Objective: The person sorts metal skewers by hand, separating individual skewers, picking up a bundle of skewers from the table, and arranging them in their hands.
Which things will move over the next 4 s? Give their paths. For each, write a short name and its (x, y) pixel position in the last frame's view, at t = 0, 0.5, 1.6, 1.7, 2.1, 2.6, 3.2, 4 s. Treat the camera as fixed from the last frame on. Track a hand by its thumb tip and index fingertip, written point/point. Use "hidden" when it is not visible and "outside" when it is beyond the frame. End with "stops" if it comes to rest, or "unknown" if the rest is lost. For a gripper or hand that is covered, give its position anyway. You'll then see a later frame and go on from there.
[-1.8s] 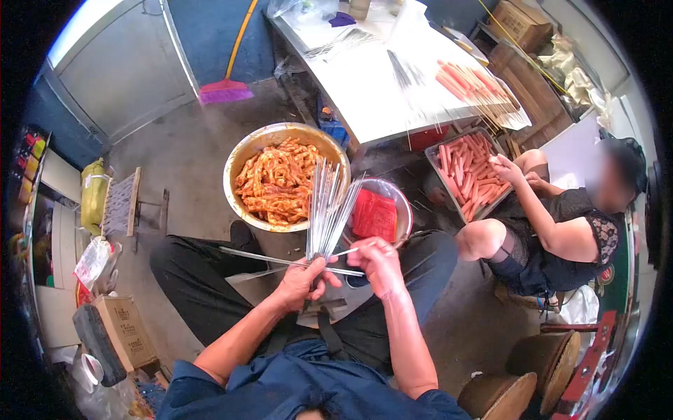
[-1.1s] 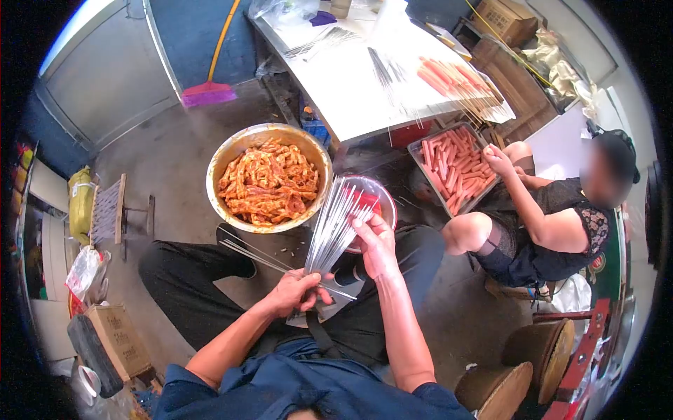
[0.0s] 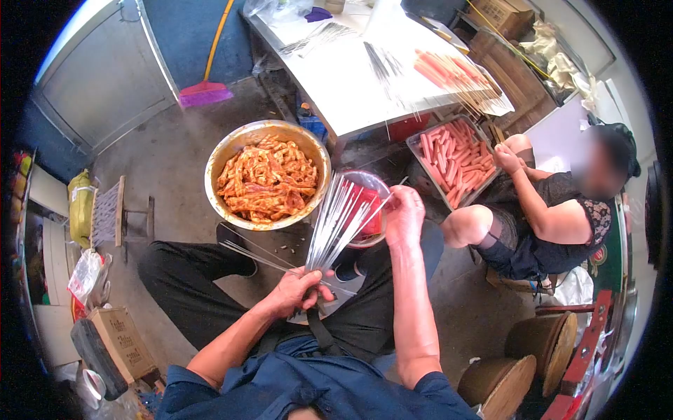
bundle of metal skewers: (331, 233) (316, 225) (331, 234) (331, 234) (330, 234) (333, 235) (333, 235) (317, 224)
single metal skewer: (372, 214) (340, 203) hidden hidden hidden hidden hidden hidden
left hand: (320, 274)/(331, 274) (313, 262)/(325, 263) (319, 272)/(332, 276) (318, 271)/(332, 276) (318, 269)/(331, 273) (322, 275)/(333, 278) (321, 273)/(333, 276) (312, 264)/(326, 267)
right hand: (396, 189)/(399, 190) (398, 202)/(395, 200) (345, 220)/(343, 216) (348, 219)/(346, 215) (351, 219)/(347, 217) (355, 212)/(354, 210) (358, 212)/(358, 211) (438, 168)/(437, 170)

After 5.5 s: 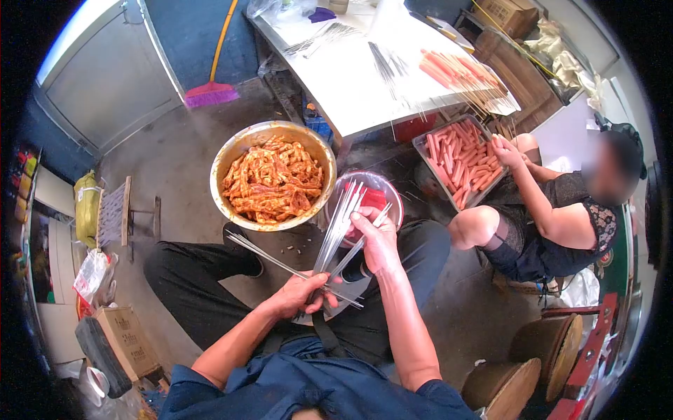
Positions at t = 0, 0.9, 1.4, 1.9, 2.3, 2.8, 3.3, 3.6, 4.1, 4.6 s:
bundle of metal skewers: (336, 235) (336, 237) (336, 236) (339, 238) (339, 238) (338, 237) (338, 235) (331, 229) (321, 224) (322, 224)
single metal skewer: hidden hidden hidden hidden hidden hidden (365, 210) (389, 190) (350, 185) (280, 267)
left hand: (327, 274)/(339, 282) (324, 274)/(338, 280) (325, 274)/(337, 281) (326, 275)/(337, 281) (327, 275)/(338, 281) (324, 274)/(337, 279) (323, 274)/(336, 279) (320, 268)/(334, 274) (315, 260)/(329, 265) (312, 258)/(329, 265)
right hand: (355, 216)/(355, 211) (360, 218)/(361, 215) (360, 219)/(362, 212) (359, 214)/(360, 213) (358, 214)/(361, 212) (358, 211)/(361, 209) (391, 175)/(391, 176) (438, 171)/(438, 175) (418, 193)/(415, 196) (347, 264)/(346, 264)

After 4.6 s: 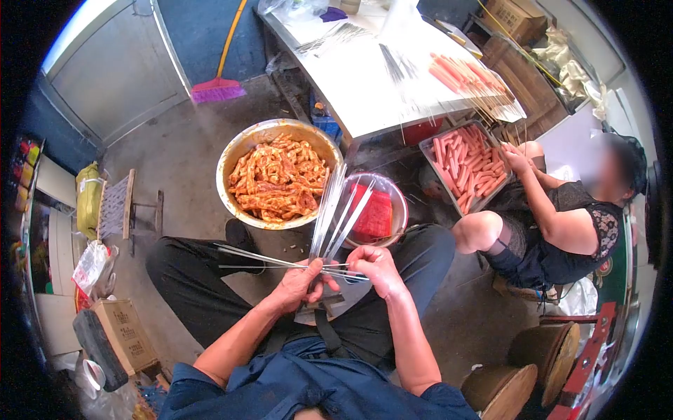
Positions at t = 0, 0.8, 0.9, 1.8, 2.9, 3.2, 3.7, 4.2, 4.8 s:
bundle of metal skewers: (329, 225) (347, 239) (347, 239) (348, 240) (349, 238) (348, 238) (350, 240) (351, 241) (333, 227)
single metal skewer: hidden hidden hidden hidden hidden hidden hidden (368, 228) (409, 185)
left hand: (319, 258)/(335, 265) (332, 274)/(344, 282) (332, 273)/(344, 282) (332, 274)/(344, 281) (333, 274)/(345, 278) (332, 274)/(345, 279) (332, 275)/(345, 280) (333, 275)/(345, 280) (319, 261)/(336, 266)
right hand: (353, 265)/(351, 265) (364, 221)/(363, 219) (365, 222)/(365, 220) (365, 222)/(367, 218) (369, 219)/(372, 218) (370, 216)/(373, 215) (372, 213)/(375, 213) (389, 202)/(391, 203) (461, 191)/(459, 195)

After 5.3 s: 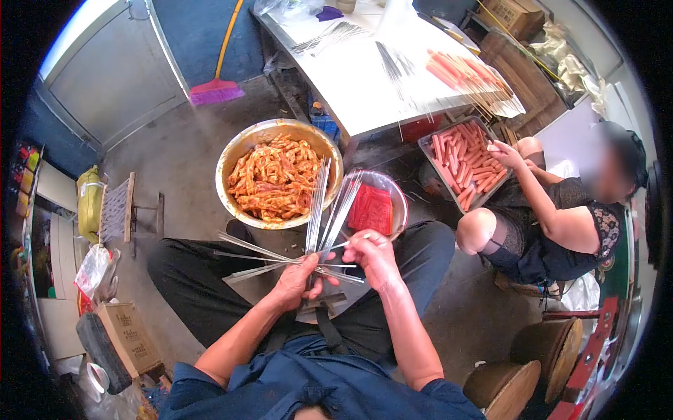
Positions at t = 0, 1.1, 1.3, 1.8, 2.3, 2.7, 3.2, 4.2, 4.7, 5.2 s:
bundle of metal skewers: (325, 220) (347, 240) (348, 240) (344, 237) (344, 237) (343, 235) (345, 236) (326, 223) (337, 230) (348, 240)
single metal skewer: hidden hidden hidden hidden hidden (362, 236) (383, 211) (293, 263) hidden hidden
left hand: (316, 253)/(333, 256) (332, 276)/(346, 281) (334, 277)/(346, 281) (330, 272)/(344, 276) (331, 272)/(343, 277) (330, 270)/(343, 274) (329, 273)/(343, 276) (318, 259)/(332, 260) (325, 266)/(339, 270) (334, 276)/(345, 281)
right hand: (355, 240)/(355, 240) (371, 212)/(367, 209) (369, 213)/(366, 211) (371, 215)/(372, 214) (367, 215)/(370, 213) (367, 213)/(369, 214) (403, 186)/(405, 188) (355, 249)/(355, 246) (357, 243)/(354, 237) (363, 220)/(363, 217)

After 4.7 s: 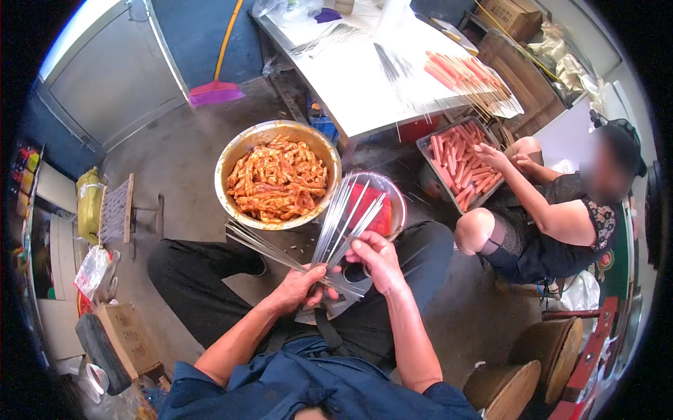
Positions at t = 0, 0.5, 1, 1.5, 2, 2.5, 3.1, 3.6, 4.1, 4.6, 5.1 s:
bundle of metal skewers: (335, 230) (347, 240) (346, 240) (346, 240) (344, 237) (344, 238) (329, 225) (325, 224) (337, 230) (348, 242) (348, 241)
single metal skewer: hidden hidden hidden hidden hidden (363, 224) (401, 166) (291, 261) hidden hidden hidden
left hand: (323, 266)/(337, 270) (332, 276)/(344, 281) (332, 274)/(344, 280) (331, 274)/(344, 278) (330, 271)/(342, 274) (330, 273)/(342, 276) (319, 261)/(334, 263) (316, 257)/(331, 260) (323, 268)/(336, 270) (333, 279)/(345, 281) (333, 279)/(345, 280)
right hand: (356, 243)/(352, 237) (361, 220)/(361, 217) (364, 220)/(361, 217) (364, 221)/(361, 217) (362, 220)/(360, 217) (378, 201)/(380, 203) (452, 192)/(449, 191) (352, 253)/(350, 252) (356, 237)/(352, 231) (365, 222)/(365, 220) (370, 223)/(370, 217)

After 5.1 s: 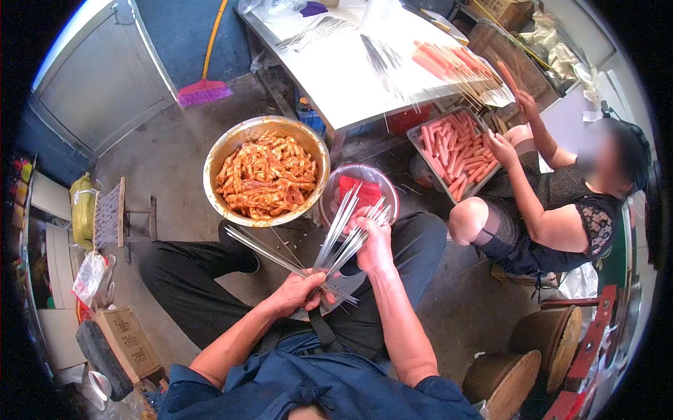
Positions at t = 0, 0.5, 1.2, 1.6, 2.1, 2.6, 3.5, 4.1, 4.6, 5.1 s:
bundle of metal skewers: (338, 235) (337, 236) (338, 237) (338, 238) (338, 238) (325, 227) (317, 220) (338, 236) stops
left hand: (324, 275)/(337, 275) (324, 275)/(337, 276) (324, 277)/(338, 277) (324, 277)/(338, 276) (325, 275)/(337, 275) (314, 267)/(328, 265) (307, 260)/(322, 259) (321, 277)/(336, 278) stops
right hand: (359, 217)/(360, 211) (353, 214)/(352, 211) (354, 215)/(354, 211) (353, 215)/(355, 213) (354, 214)/(359, 213) (430, 155)/(431, 160) (334, 269)/(331, 266) (366, 199)/(360, 193) (368, 200)/(368, 198) (416, 175)/(417, 175)

